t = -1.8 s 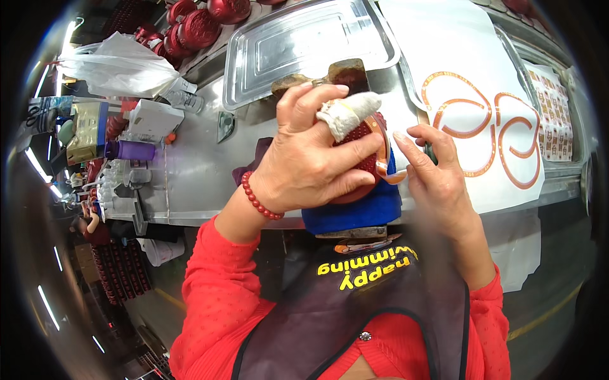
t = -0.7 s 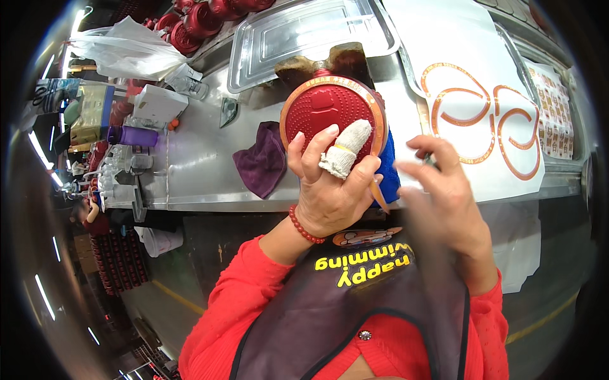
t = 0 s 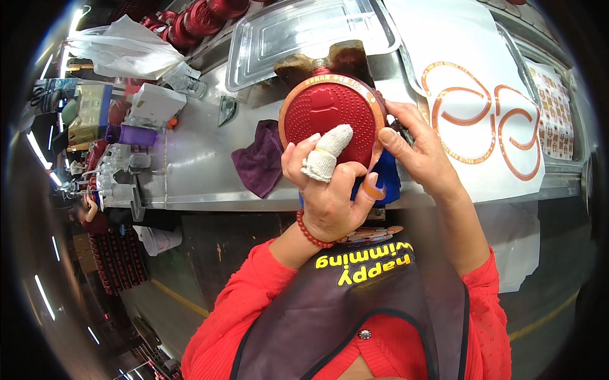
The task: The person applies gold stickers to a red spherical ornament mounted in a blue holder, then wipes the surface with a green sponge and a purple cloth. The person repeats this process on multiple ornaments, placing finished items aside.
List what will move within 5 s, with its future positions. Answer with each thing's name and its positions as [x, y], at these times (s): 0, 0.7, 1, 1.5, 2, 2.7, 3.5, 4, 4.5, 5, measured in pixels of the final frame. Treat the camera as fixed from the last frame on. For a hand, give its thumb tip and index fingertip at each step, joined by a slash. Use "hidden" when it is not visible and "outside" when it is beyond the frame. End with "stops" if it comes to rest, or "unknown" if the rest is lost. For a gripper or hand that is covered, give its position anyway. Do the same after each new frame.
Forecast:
gold curved ring sticker strip: [377, 112] [379, 111] [381, 111] [380, 111] [382, 110] [390, 100] [393, 85] [398, 93] [396, 85] [396, 80]
green scraper: [402, 131] [400, 142] [401, 141] [401, 139] [402, 149] [402, 157] hidden hidden hidden hidden
left hand: [372, 176]/[358, 173] [356, 192]/[343, 175] [367, 214]/[344, 174] [357, 177]/[348, 176] [329, 183]/[328, 178] [316, 170]/[307, 169] [321, 164]/[304, 157] [346, 174]/[287, 129] [338, 168]/[290, 128] [333, 165]/[293, 127]
right hand: [378, 135]/[379, 102] [374, 151]/[381, 100] [375, 147]/[382, 99] [376, 146]/[381, 101] [369, 158]/[390, 96] [366, 164]/[394, 98] [370, 164]/[400, 100] [357, 175]/[398, 99] [371, 163]/[402, 100] [374, 163]/[405, 99]

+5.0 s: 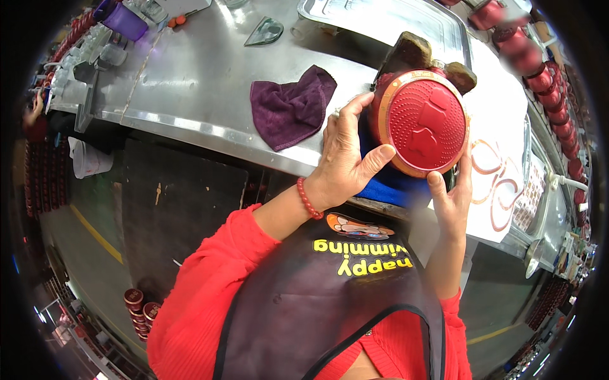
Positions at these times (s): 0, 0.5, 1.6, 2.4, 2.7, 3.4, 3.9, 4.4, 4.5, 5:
gold curved ring sticker strip: [464, 114] [465, 113] [466, 107] [459, 105] [463, 106] [471, 131] stops
green scraper: hidden hidden hidden hidden hidden hidden [447, 186] [455, 162] [467, 158] [448, 180]

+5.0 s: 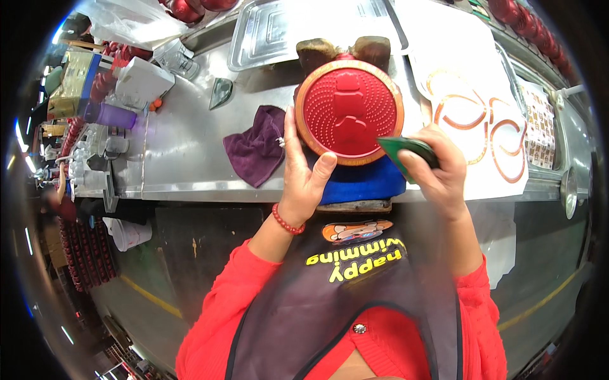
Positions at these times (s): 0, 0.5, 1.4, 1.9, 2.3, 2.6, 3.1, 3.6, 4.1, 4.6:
green scraper: [407, 155] [418, 76] [317, 119] [366, 65] [373, 164] [421, 141] [408, 142] [437, 141] [413, 141] [416, 138]
left hand: [335, 155]/[287, 108] [338, 160]/[292, 111] [297, 157]/[306, 117] [345, 163]/[311, 117] [341, 157]/[308, 113] [338, 151]/[305, 110] [363, 211]/[349, 159] [376, 195]/[405, 152] [369, 143]/[371, 93] [368, 202]/[337, 145]
right hand: [404, 139]/[410, 129] [406, 59]/[410, 60] [318, 120]/[326, 105] [352, 50]/[371, 45] [362, 164]/[371, 153] [415, 127]/[429, 118] [405, 131]/[409, 121] [443, 131]/[441, 126] [412, 129]/[413, 122] [416, 124]/[414, 123]

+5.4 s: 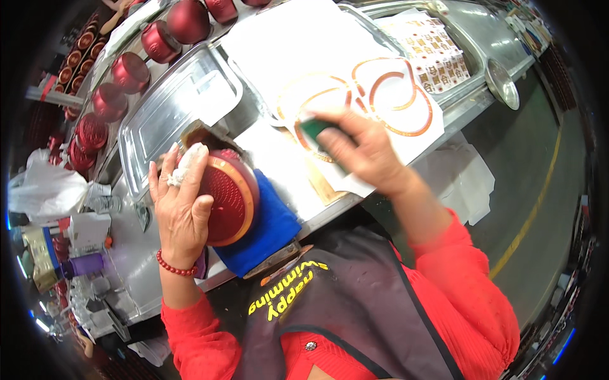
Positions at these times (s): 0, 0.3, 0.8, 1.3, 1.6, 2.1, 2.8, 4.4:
green scraper: [322, 133] [349, 136] [384, 141] stops
white sheet of gold logo stickers: [428, 52] [424, 50] [441, 55] [419, 62] [420, 62] [416, 58] [419, 62] hidden
left hand: [215, 199]/[203, 150] [211, 206]/[204, 166] [259, 193]/[240, 154] [201, 227]/[193, 202] [191, 225]/[187, 203] [193, 230]/[187, 206] [195, 228]/[191, 207] [104, 173]/[128, 154]
right hand: [325, 139]/[312, 124] [447, 61]/[433, 48] [393, 123]/[383, 104] [453, 57]/[456, 64] [453, 61]/[450, 64] [450, 53]/[450, 53] [447, 56]/[447, 59] unknown

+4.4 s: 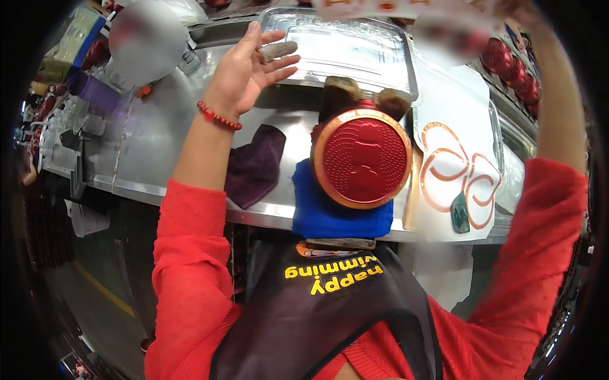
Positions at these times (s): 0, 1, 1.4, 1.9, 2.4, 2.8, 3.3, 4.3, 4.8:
green scraper: [460, 213] [460, 213] [460, 213] [458, 208] [516, 183] [446, 74] hidden hidden hidden
gold Chinese character sticker: hidden hidden hidden hidden hidden hidden hidden [450, 114] [469, 97]
left hand: [256, 24]/[285, 37] [290, 63]/[290, 43] [281, 88]/[279, 67] [343, 209]/[333, 149] [327, 202]/[321, 148] [320, 197]/[317, 148] [324, 195]/[321, 151] [313, 197]/[298, 141] [308, 190]/[298, 140]

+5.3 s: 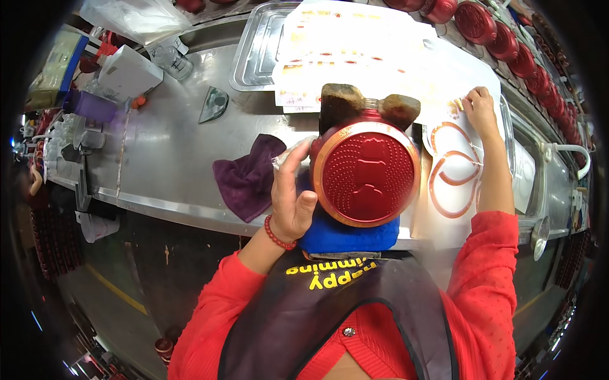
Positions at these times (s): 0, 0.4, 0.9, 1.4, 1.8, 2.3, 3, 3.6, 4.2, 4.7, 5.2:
green scraper: hidden [514, 137] hidden hidden hidden [427, 144] [417, 158] [417, 173] hidden hidden [410, 182]
gold Chinese character sticker: [457, 107] [478, 122] [370, 175] [367, 174] [365, 177] [366, 178] [367, 174] stops
left hand: [314, 200]/[298, 142] [350, 227]/[303, 147] [366, 193]/[308, 131] [364, 189]/[311, 127] [365, 191]/[311, 129] [359, 177]/[317, 123] [368, 151]/[335, 115] [361, 163]/[326, 112] [358, 190]/[326, 125] stops
right hand: [466, 99]/[468, 98] [494, 122]/[502, 121] [385, 144]/[390, 137] [373, 146]/[383, 136] [370, 146]/[381, 138] [402, 127]/[409, 119] [397, 150]/[406, 131] [389, 172]/[408, 129] [374, 190]/[411, 132] [374, 189]/[410, 131] [399, 168]/[406, 145]

